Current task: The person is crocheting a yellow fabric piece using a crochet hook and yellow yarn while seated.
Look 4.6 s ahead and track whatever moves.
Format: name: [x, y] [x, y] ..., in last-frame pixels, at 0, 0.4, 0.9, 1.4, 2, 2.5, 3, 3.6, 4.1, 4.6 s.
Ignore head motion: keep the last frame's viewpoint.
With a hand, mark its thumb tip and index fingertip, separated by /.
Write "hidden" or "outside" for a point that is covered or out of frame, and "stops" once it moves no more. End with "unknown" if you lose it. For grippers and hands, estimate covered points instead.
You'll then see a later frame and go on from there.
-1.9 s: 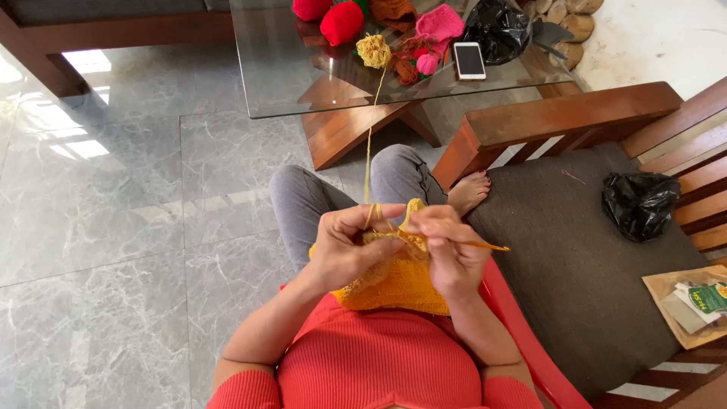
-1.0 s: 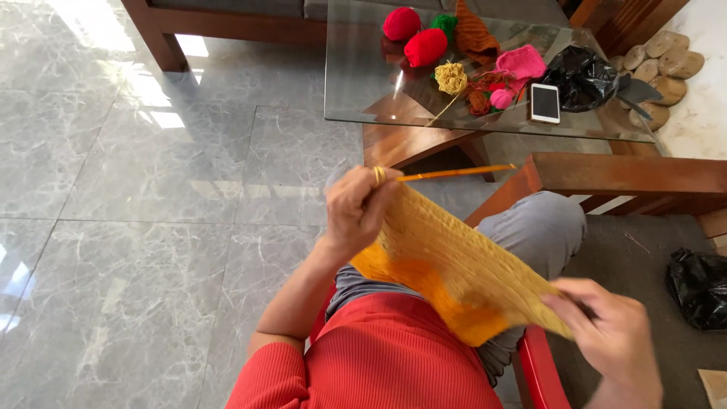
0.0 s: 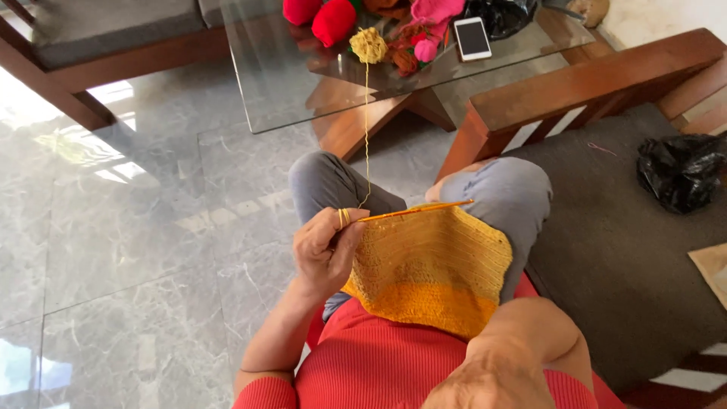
orange crochet hook: [413, 210] [403, 208] [448, 242] [450, 259] [450, 242] [425, 256] [453, 235] [452, 245] [452, 237] [424, 289]
yellow and orange crocheted fabric: [426, 270] [406, 260] [393, 289] [396, 286] [397, 283] [392, 282] [392, 280] [389, 285] stops
left hand: [363, 221]/[366, 215] [348, 219]/[355, 213] [387, 245]/[388, 238] [386, 245]/[334, 183] [388, 240]/[357, 183] [392, 244]/[349, 178] [394, 261]/[350, 172] [381, 262]/[352, 181] [383, 270]/[349, 176] [378, 244]/[349, 194]
right hand: [382, 315]/[351, 264] [409, 268]/[401, 233] [387, 244]/[377, 227] [400, 237]/[397, 231] [400, 242]/[398, 232] [416, 239]/[395, 238] [428, 240]/[426, 232] [414, 247]/[410, 242] [421, 243]/[416, 241] [401, 263]/[386, 252]

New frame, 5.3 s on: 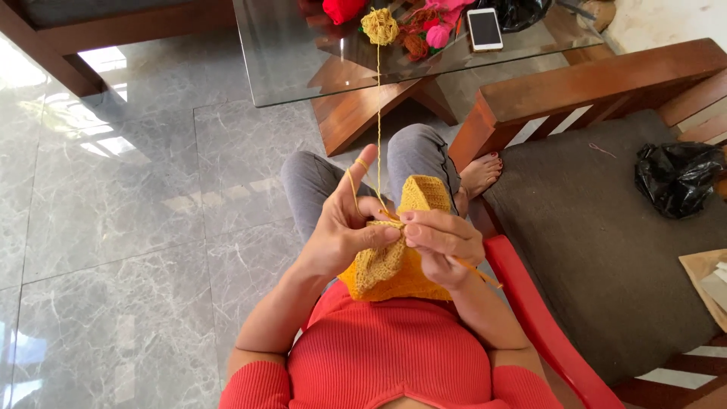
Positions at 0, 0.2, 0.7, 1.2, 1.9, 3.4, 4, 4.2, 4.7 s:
orange crochet hook: [443, 250] [454, 259] [461, 249] [477, 234] [474, 209] [454, 221] [446, 247] [444, 248] [468, 219]
left hand: [397, 237]/[367, 154] [395, 234]/[366, 147] [387, 225]/[366, 161] [392, 223]/[375, 157] [387, 205]/[389, 220] [421, 244]/[398, 159] [409, 235]/[382, 164] [416, 242]/[394, 174] [407, 251]/[408, 183]
right hand: [406, 235]/[404, 230] [415, 240]/[412, 230] [425, 230]/[420, 219] [449, 223]/[441, 218] [457, 212]/[451, 209] [433, 213]/[432, 203] [418, 224]/[408, 213] [423, 232]/[418, 227] [450, 222]/[438, 221]

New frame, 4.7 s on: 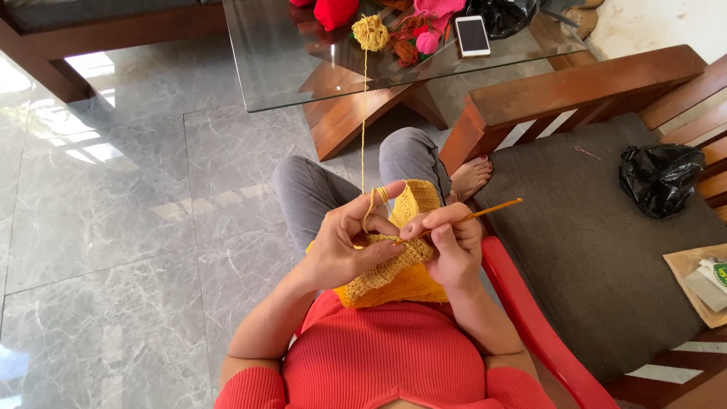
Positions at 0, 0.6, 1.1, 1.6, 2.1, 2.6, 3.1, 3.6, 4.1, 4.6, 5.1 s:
orange crochet hook: [460, 220] [425, 277] [449, 262] [437, 251] [469, 231] [436, 248] [437, 249] [455, 254] [472, 246] [456, 262] [454, 257]
left hand: [401, 252]/[401, 185] [382, 227]/[380, 174] [405, 255]/[397, 180] [408, 251]/[394, 178] [395, 239]/[391, 187] [397, 236]/[386, 179] [404, 236]/[387, 174] [393, 229]/[388, 192] [395, 238]/[399, 205] [389, 227]/[395, 209] [390, 226]/[391, 188]
right hand: [442, 223]/[431, 223] [398, 255]/[388, 245] [416, 251]/[413, 246] [413, 241]/[406, 244] [454, 228]/[437, 229] [421, 246]/[409, 225] [420, 236]/[406, 238] [452, 248]/[436, 236] [468, 239]/[463, 236] [451, 258]/[440, 247] [436, 245]/[428, 235]

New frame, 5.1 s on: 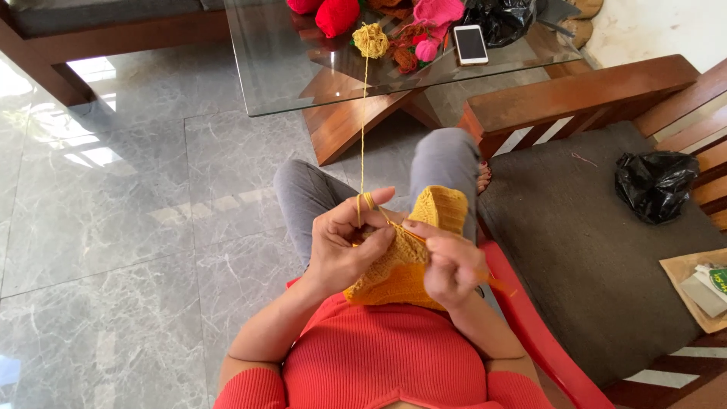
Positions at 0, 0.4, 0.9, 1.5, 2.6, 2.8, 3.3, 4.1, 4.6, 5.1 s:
orange crochet hook: [454, 260] [441, 254] [433, 256] [432, 252] [467, 240] [460, 242] [428, 249] [433, 251] [426, 264] [450, 266]
yellow and orange crocheted fabric: [403, 265] [411, 264] [397, 269] [382, 272] stops
left hand: [391, 230]/[392, 193] [411, 238]/[390, 181] [411, 244]/[393, 195] [397, 234]/[373, 171] [391, 240]/[392, 196] [394, 239]/[392, 191] [407, 238]/[383, 188] [407, 245]/[379, 172] [406, 248]/[385, 184] [396, 236]/[377, 176]
right hand: [437, 248]/[428, 239] [423, 249]/[418, 239] [409, 242]/[404, 235] [407, 249]/[404, 241] [473, 243]/[452, 238] [460, 240]/[442, 234] [405, 235]/[407, 227] [406, 241]/[404, 234] [409, 251]/[406, 248] [435, 257]/[429, 244]

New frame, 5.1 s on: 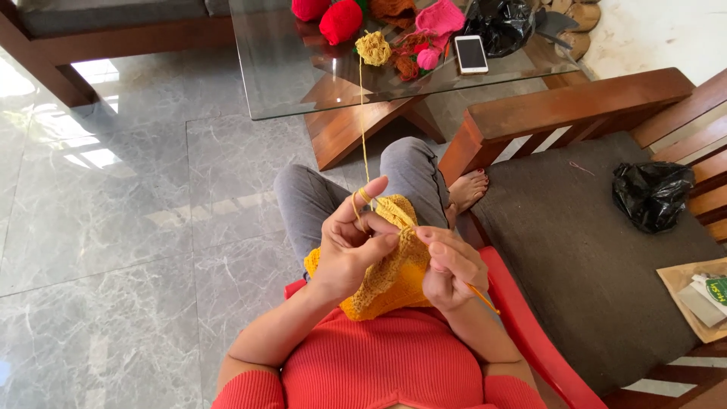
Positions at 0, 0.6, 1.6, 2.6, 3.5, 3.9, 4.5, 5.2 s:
orange crochet hook: [452, 270] [453, 269] [467, 285] [443, 233] [317, 112] [342, 117] [349, 165] [328, 168]
yellow and orange crocheted fabric: [386, 276] [387, 275] [387, 280] [381, 278] [411, 217] [399, 199] [409, 205] [389, 194]
left hand: [400, 239]/[382, 180] [397, 241]/[385, 186] [406, 259]/[390, 178] [413, 236]/[416, 205] [285, 154]/[270, 183] [329, 140]/[323, 157] [340, 186]/[339, 200] [321, 189]/[320, 205]
right hand: [438, 261]/[432, 248] [437, 265]/[434, 252] [454, 282]/[448, 267] [425, 227]/[414, 218] [508, 234]/[510, 234] [459, 149]/[470, 112] [462, 180]/[484, 195] [488, 298]/[514, 260]

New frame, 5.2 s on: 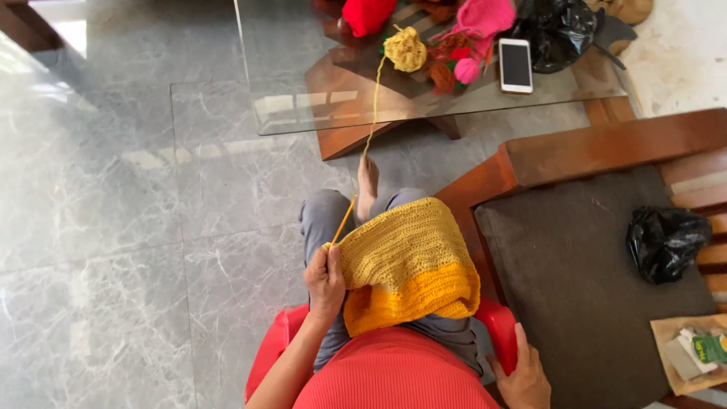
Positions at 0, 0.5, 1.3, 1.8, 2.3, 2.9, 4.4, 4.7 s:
orange crochet hook: [342, 225] [359, 234] [374, 234] [432, 286] [482, 318] [522, 346] [519, 387] [486, 380]
yellow and orange crocheted fabric: [407, 265] [403, 257] [421, 290] [434, 329] [447, 369] [463, 380] [456, 390] [449, 389]
left hand: [333, 251]/[331, 269] [347, 258]/[344, 275] [358, 262]/[351, 276] [398, 312]/[382, 324] [437, 345]/[423, 351] [462, 357]/[433, 294] [432, 355]/[445, 331] [453, 359]/[437, 320]

